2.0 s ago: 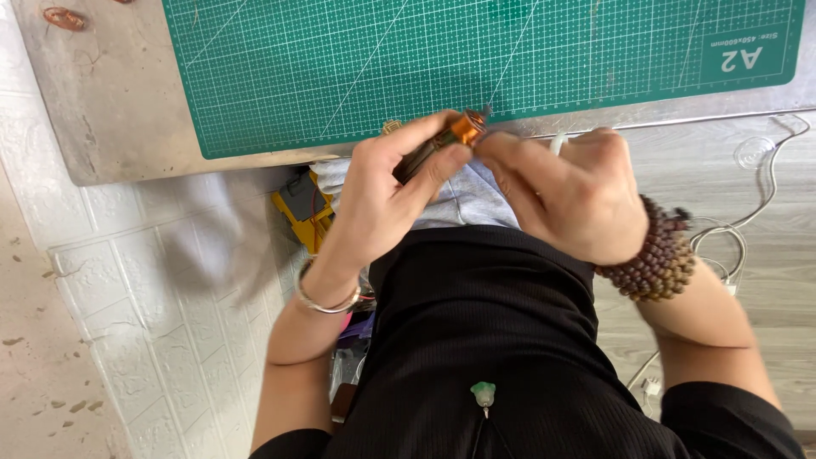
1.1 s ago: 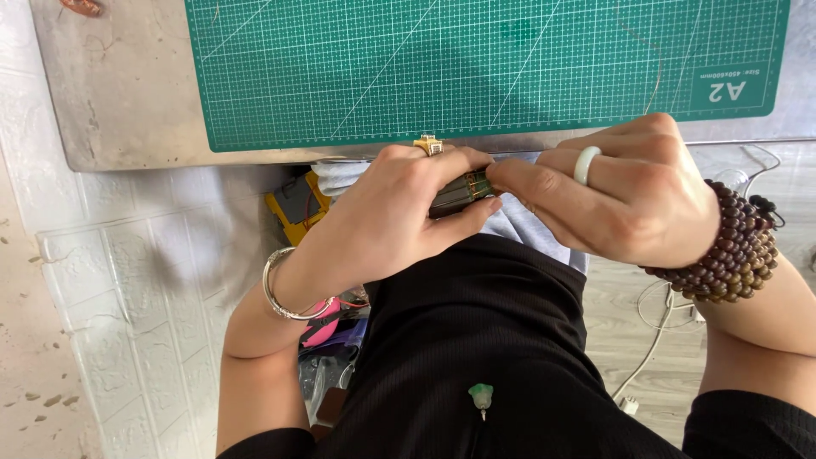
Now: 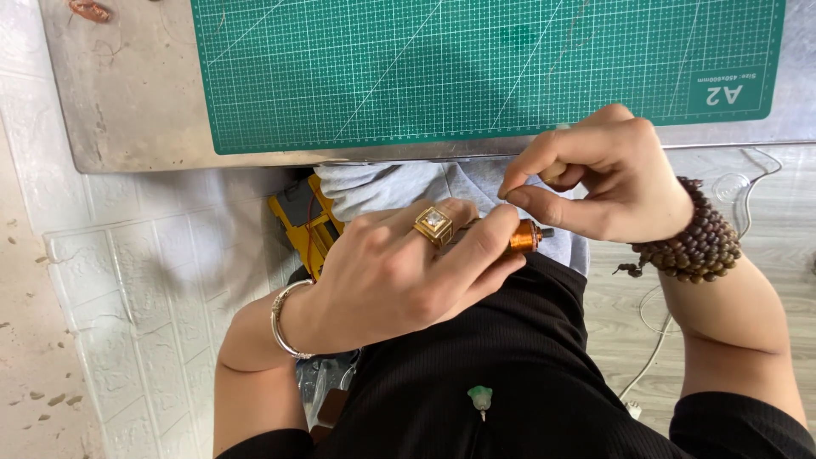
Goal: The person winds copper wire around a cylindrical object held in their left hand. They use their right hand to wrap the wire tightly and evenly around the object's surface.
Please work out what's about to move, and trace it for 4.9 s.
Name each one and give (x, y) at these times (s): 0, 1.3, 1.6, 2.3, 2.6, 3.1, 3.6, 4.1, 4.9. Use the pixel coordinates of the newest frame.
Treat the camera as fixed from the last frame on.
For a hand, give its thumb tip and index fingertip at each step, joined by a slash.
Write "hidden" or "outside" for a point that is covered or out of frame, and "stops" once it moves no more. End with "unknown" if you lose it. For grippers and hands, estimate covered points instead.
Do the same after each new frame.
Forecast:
dark cylinder with copper coil: (515, 237) (467, 168) (474, 173) (470, 173) (472, 187) (501, 180) (487, 187) (451, 179) (495, 210)
thin copper wire strand: (551, 77) (587, 10) (545, 49) (522, 61) (515, 66) (520, 69) (530, 63) (532, 80) (498, 176)
left hand: (522, 250)/(509, 209) (465, 166)/(468, 163) (475, 176)/(479, 168) (484, 188)/(479, 178) (482, 211)/(482, 160) (496, 203)/(487, 159) (497, 199)/(485, 157) (477, 194)/(459, 143) (503, 214)/(498, 184)
right hand: (511, 191)/(508, 192) (481, 180)/(504, 153) (488, 173)/(499, 155) (496, 178)/(513, 162) (505, 187)/(525, 171) (510, 188)/(545, 183) (562, 183)/(550, 147) (505, 164)/(501, 161) (507, 166)/(510, 157)

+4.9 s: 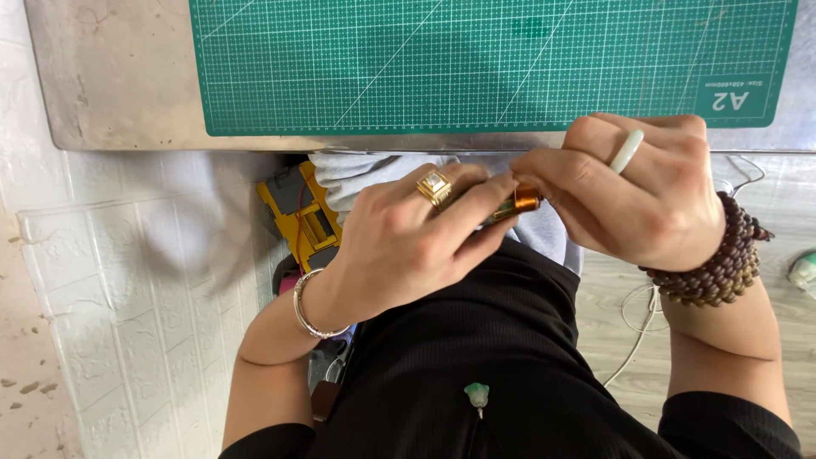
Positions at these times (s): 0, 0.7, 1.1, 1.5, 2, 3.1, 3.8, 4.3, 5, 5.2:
dark cylinder with copper coil: (507, 208) (525, 219) (523, 233) (499, 192) (515, 193) (522, 200) (530, 201) (526, 204) (521, 217) (519, 214)
thin copper wire strand: (513, 172) (517, 166) (512, 170) (521, 104) (526, 90) (548, 77) (550, 95) (543, 102) (555, 121) (551, 125)
left hand: (515, 212)/(513, 181) (511, 211)/(521, 193) (527, 243)/(523, 206) (494, 193)/(497, 164) (486, 175)/(509, 168) (492, 207)/(516, 181) (476, 199)/(521, 185) (485, 200)/(516, 181) (479, 208)/(513, 190) (483, 208)/(515, 182)
right hand: (523, 162)/(526, 153) (522, 166)/(524, 164) (515, 163)/(518, 168) (613, 127)/(662, 62) (517, 200)/(524, 154) (525, 201)/(536, 165) (535, 198)/(534, 170) (528, 204)/(532, 173) (551, 203)/(540, 180) (542, 184)/(536, 173)

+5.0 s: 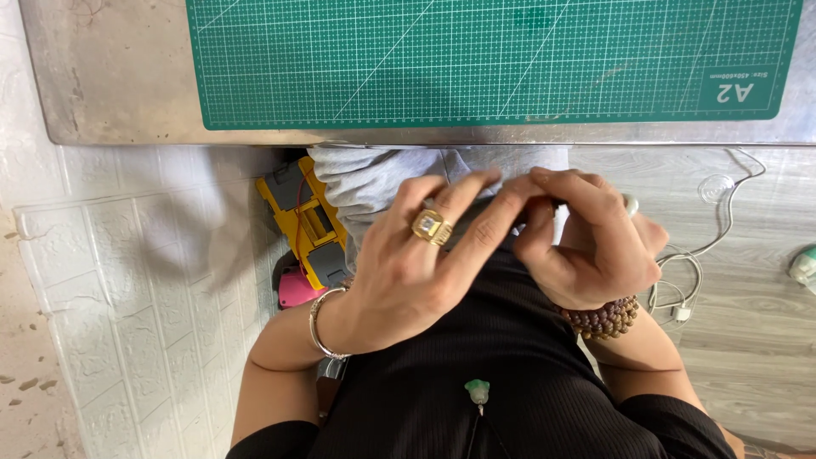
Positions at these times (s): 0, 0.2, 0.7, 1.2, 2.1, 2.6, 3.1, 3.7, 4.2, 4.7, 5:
dark cylinder with copper coil: (525, 210) (523, 207) (519, 203) (525, 201) (488, 192) (442, 188) (507, 228) (506, 238) (508, 240) (501, 240) (455, 174)
thin copper wire strand: (561, 112) (557, 116) (534, 107) (538, 104) (544, 166) (513, 180) (519, 159) (528, 129) (508, 134) (517, 123) (523, 121)
left hand: (483, 201)/(518, 182) (487, 201)/(520, 174) (488, 201)/(513, 172) (500, 199)/(518, 181) (492, 213)/(483, 165) (468, 215)/(458, 146) (501, 239)/(518, 198) (512, 257)/(529, 204) (529, 259)/(511, 244) (518, 255)/(505, 222) (477, 181)/(479, 144)
right hand: (555, 196)/(545, 173) (547, 177)/(541, 166) (524, 204)/(538, 176) (528, 202)/(539, 176) (549, 159)/(538, 145) (536, 187)/(513, 185) (526, 240)/(509, 170) (534, 192)/(509, 188) (528, 199)/(510, 203) (527, 192)/(510, 183) (518, 194)/(521, 169)

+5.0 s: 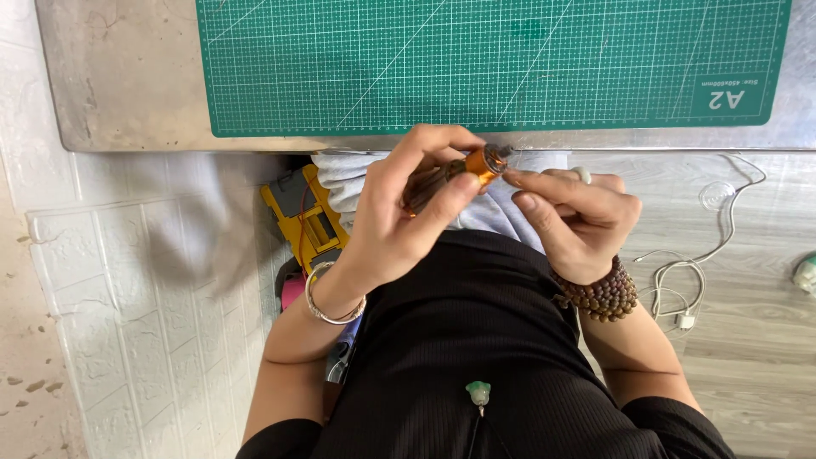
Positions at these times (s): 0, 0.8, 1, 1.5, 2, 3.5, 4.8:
dark cylinder with copper coil: (454, 175) (459, 155) (464, 150) (470, 153) (474, 174) (515, 227) (487, 187)
thin copper wire strand: (520, 125) (511, 144) (512, 129) (515, 125) (490, 190) (506, 194) (601, 81)
left hand: (474, 181)/(477, 146) (465, 157)/(487, 135) (472, 155)/(481, 136) (477, 157)/(485, 134) (485, 199)/(482, 136) (526, 240)/(510, 224) (493, 191)/(522, 169)
right hand: (516, 195)/(519, 171) (507, 182)/(493, 168) (508, 180)/(493, 167) (505, 179)/(494, 162) (496, 194)/(498, 182) (512, 188)/(512, 194) (520, 190)/(523, 190)

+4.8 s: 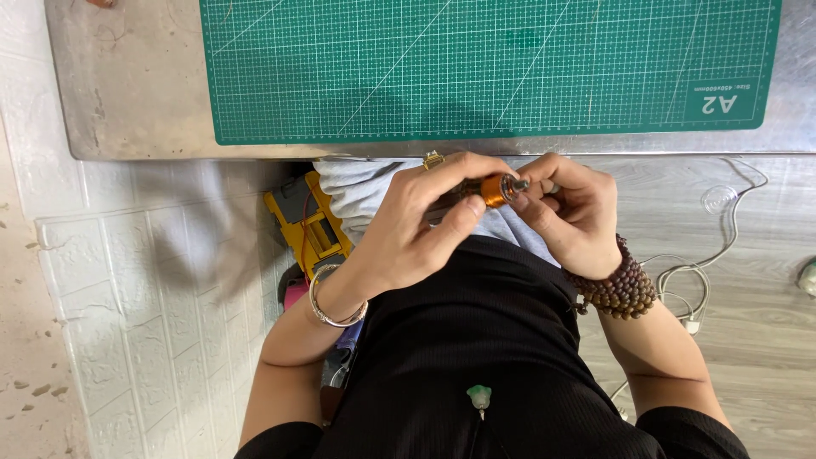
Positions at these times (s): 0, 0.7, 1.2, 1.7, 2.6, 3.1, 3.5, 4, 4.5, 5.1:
dark cylinder with copper coil: (477, 193) (471, 174) (479, 185) (467, 186) (451, 171) (458, 183) (456, 181) (469, 160) (499, 207) (502, 200)
thin copper wire strand: (589, 89) (503, 186) (501, 184) (499, 178) (488, 179) (489, 179) (489, 178) (501, 191) (635, 100) (576, 39)
left hand: (483, 197)/(512, 175) (488, 181)/(505, 158) (470, 168)/(503, 158) (461, 165)/(497, 151) (462, 174)/(491, 162) (449, 162)/(485, 152) (446, 172)/(481, 146) (475, 180)/(471, 131) (507, 214)/(498, 179) (507, 222)/(497, 178)
right hand: (513, 195)/(516, 195) (511, 188)/(514, 192) (507, 191)/(507, 188) (504, 181)/(506, 176) (494, 184)/(493, 179) (493, 183)/(492, 178) (496, 183)/(498, 180) (507, 194)/(510, 183) (516, 169)/(526, 157) (523, 192)/(518, 194)

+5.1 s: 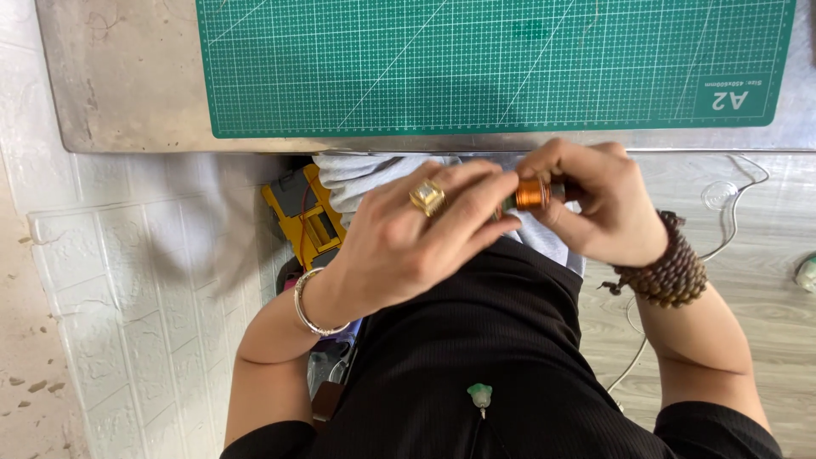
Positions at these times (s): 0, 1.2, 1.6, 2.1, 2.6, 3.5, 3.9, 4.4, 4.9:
dark cylinder with copper coil: (510, 199) (510, 214) (520, 238) (523, 229) (500, 196) (500, 209) (513, 203) (505, 211) (514, 203)
thin copper wire strand: (589, 31) (570, 81) (526, 170) (551, 98) (558, 96) (584, 108) (583, 112) (587, 105) (577, 117)
left hand: (514, 221)/(507, 177) (521, 217)/(518, 182) (529, 236)/(522, 210) (529, 236)/(522, 205) (507, 193)/(502, 166) (498, 224)/(507, 177) (488, 198)/(515, 175) (502, 229)/(516, 180) (496, 206)/(517, 173)
right hand: (530, 190)/(525, 192) (523, 204)/(526, 192) (528, 163)/(533, 170) (523, 169)/(521, 179) (533, 214)/(563, 149) (518, 202)/(536, 169) (519, 207)/(547, 156) (531, 210)/(550, 165) (540, 198)/(542, 159)

